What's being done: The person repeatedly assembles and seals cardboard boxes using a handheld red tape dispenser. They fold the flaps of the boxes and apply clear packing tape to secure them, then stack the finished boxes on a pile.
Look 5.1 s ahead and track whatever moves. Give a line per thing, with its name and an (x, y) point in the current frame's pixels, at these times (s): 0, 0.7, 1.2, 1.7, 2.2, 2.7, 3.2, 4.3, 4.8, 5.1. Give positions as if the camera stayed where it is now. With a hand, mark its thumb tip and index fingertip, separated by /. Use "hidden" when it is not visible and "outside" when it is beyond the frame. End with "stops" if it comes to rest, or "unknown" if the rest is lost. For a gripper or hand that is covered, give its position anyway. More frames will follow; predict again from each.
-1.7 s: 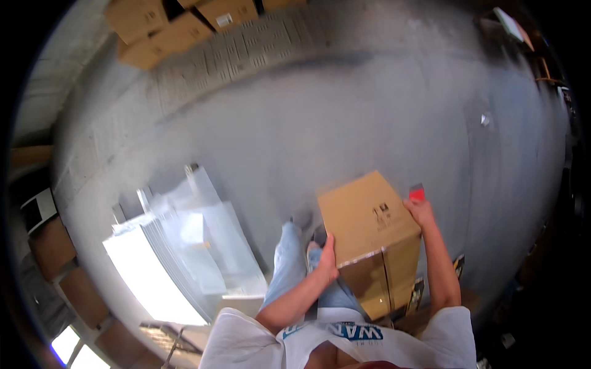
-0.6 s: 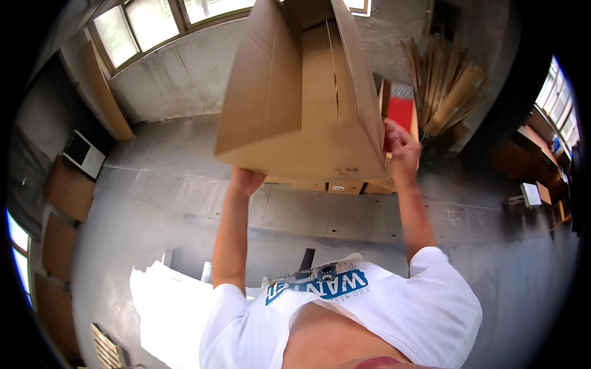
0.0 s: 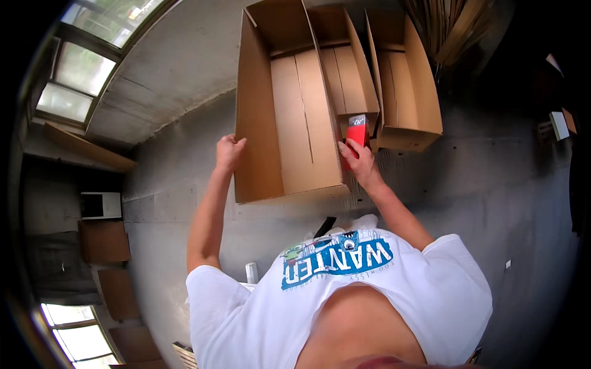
red tape dispenser: (356, 134) (309, 129) (356, 196) (305, 306) (284, 309) outside outside outside (431, 357) (443, 348)
long brown cardboard box: (288, 111) (203, 126) (242, 113) hidden hidden hidden hidden (226, 109) stops
long brown cardboard box: hidden hidden hidden outside outside outside outside outside (435, 363) (450, 353)
left hand: (240, 141)/(239, 141) (164, 148)/(166, 147) (221, 132)/(215, 130) (340, 194)/(342, 190) (415, 305)/(415, 300) outside outside (446, 337)/(444, 338) (418, 312)/(415, 313) (440, 315)/(436, 305)
right hand: (337, 148)/(344, 141) (301, 142)/(305, 136) (343, 208)/(349, 203) (311, 307)/(313, 304) (288, 307)/(294, 306) outside outside outside (414, 367)/(425, 361) (427, 358)/(431, 355)

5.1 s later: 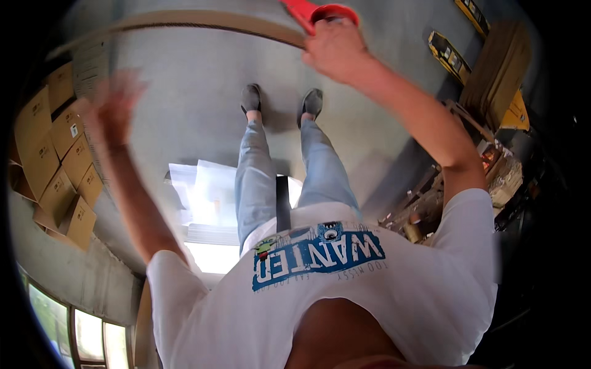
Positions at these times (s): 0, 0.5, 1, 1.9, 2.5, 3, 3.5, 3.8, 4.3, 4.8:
red tape dispenser: (312, 13) (351, 101) (382, 90) (447, 79) (429, 83) (414, 79) hidden hidden hidden (426, 112)
long brown cardboard box: (203, 20) (281, 66) (322, 69) (303, 59) (328, 72) (345, 68) (334, 51) (339, 63) (349, 65) (322, 73)
left hand: (102, 90)/(124, 69) (264, 47)/(260, 49) (269, 37)/(264, 43) (146, 107)/(118, 101) (205, 60)/(180, 51) (214, 117)/(207, 79) (217, 78)/(213, 68) (235, 98)/(253, 84) (306, 92)/(310, 89) (308, 109)/(320, 98)
right hand: (319, 59)/(323, 46) (335, 135)/(342, 111) (369, 108)/(373, 101) (428, 69)/(435, 80) (409, 70)/(416, 75) (411, 67)/(410, 65) (422, 43)/(427, 29) (384, 17)/(384, 14) (365, 23)/(368, 19) (407, 97)/(411, 93)

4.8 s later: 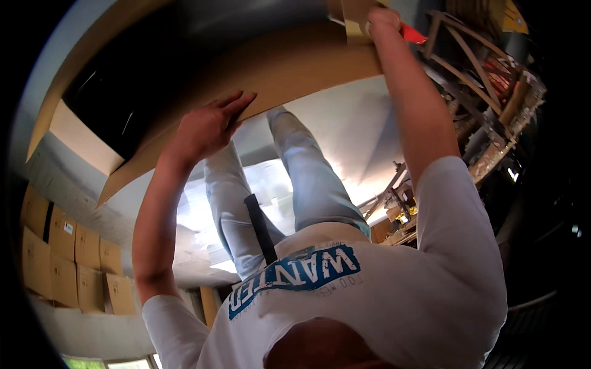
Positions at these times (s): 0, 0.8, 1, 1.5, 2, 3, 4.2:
red tape dispenser: (411, 34) outside outside outside outside outside outside
long brown cardboard box: (217, 69) (185, 55) (184, 58) (182, 70) (201, 68) (214, 35) (209, 49)
left hand: (239, 119)/(248, 93) (215, 52)/(196, 40) (221, 56)/(206, 43) (221, 70)/(207, 62) (231, 57)/(210, 31) outside (198, 69)/(173, 39)
right hand: (378, 22)/(381, 15) outside outside outside (274, 7)/(271, 5) outside (276, 25)/outside

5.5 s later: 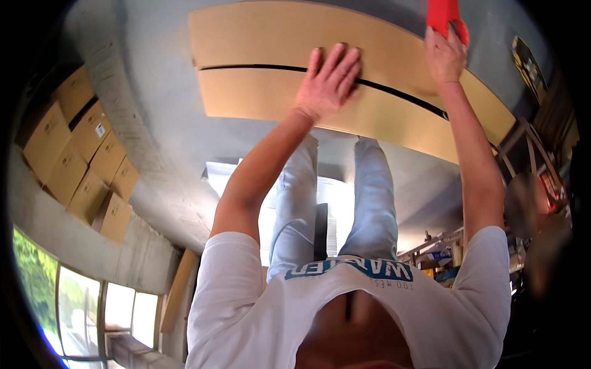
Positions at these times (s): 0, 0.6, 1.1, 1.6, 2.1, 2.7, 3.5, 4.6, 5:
red tape dispenser: (445, 17) (444, 23) (441, 29) (427, 96) (377, 115) (354, 157) (390, 177) (264, 66) (303, 77)
long brown cardboard box: (342, 78) (342, 82) (363, 81) (371, 82) (357, 84) (358, 91) (372, 86) (330, 67) (352, 78)
left hand: (354, 93)/(355, 65) (309, 93)/(306, 96) (330, 69)/(330, 43) (326, 63)/(332, 42) (324, 65)/(332, 45) (326, 65)/(334, 38) (386, 0)/(383, 9) (199, 55)/(189, 61) (195, 40)/(196, 54)
right hand: (427, 29)/(432, 35) (419, 34)/(425, 40) (417, 31)/(423, 33) (436, 102)/(439, 89) (380, 122)/(383, 112) (358, 151)/(359, 144) (394, 206)/(407, 173) (293, 81)/(261, 55) (326, 98)/(295, 66)

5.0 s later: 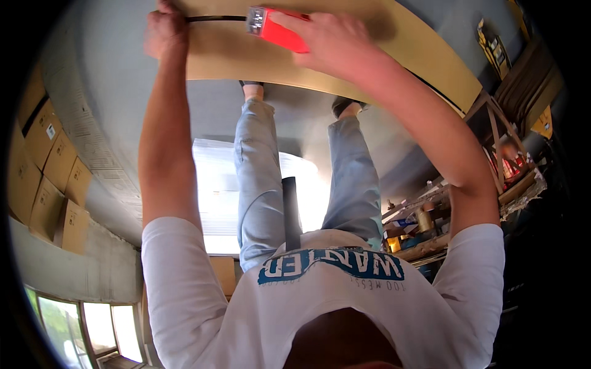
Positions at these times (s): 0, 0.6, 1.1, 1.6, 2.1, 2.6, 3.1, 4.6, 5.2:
red tape dispenser: (281, 30) (419, 85) (471, 133) (474, 120) (477, 107) (429, 143) (427, 124) outside (172, 89)
long brown cardboard box: (323, 42) (380, 59) (413, 79) (431, 74) (435, 92) (438, 99) (427, 88) (282, 39) (228, 40)
left hand: outside/(158, 18) (353, 49)/(346, 12) (379, 62)/(378, 27) (449, 119)/(458, 108) (441, 109)/(452, 91) (444, 117)/(458, 112) (467, 92)/(469, 89) (174, 86)/(196, 72) (159, 106)/(174, 90)
right hand: (305, 51)/(273, 18) (422, 106)/(418, 77) (471, 145)/(472, 129) (452, 133)/(460, 123) (480, 111)/(477, 100) (426, 150)/(427, 144) (430, 122)/(420, 129) outside (201, 75)/(155, 90)

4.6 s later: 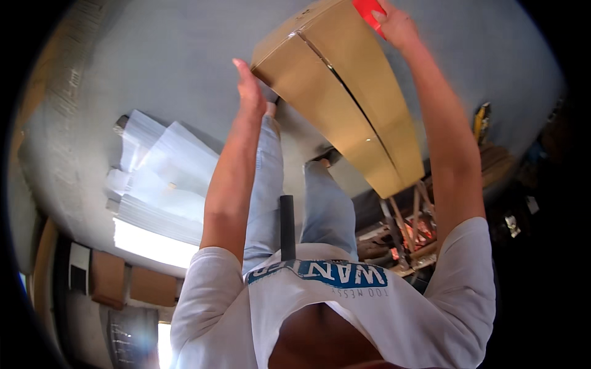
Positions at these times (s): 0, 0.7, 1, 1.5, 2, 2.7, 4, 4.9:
red tape dispenser: (371, 13) (332, 87) outside (377, 5) (407, 15) (457, 40) hidden (246, 254)
long brown cardboard box: (344, 92) (337, 75) (337, 75) (337, 75) (339, 72) (410, 128) hidden hidden
left hand: (238, 60)/(251, 61) (271, 76)/(292, 76) (223, 84)/(227, 82) (250, 61)/(257, 67) (326, 7)/(314, 11) (339, 93)/(362, 102) outside (357, 255)/(363, 245)
right hand: (377, 11)/outside (367, 104)/(328, 78) (431, 6)/outside (378, 13)/(382, 8) outside (439, 45)/(453, 48) outside (246, 254)/(251, 251)

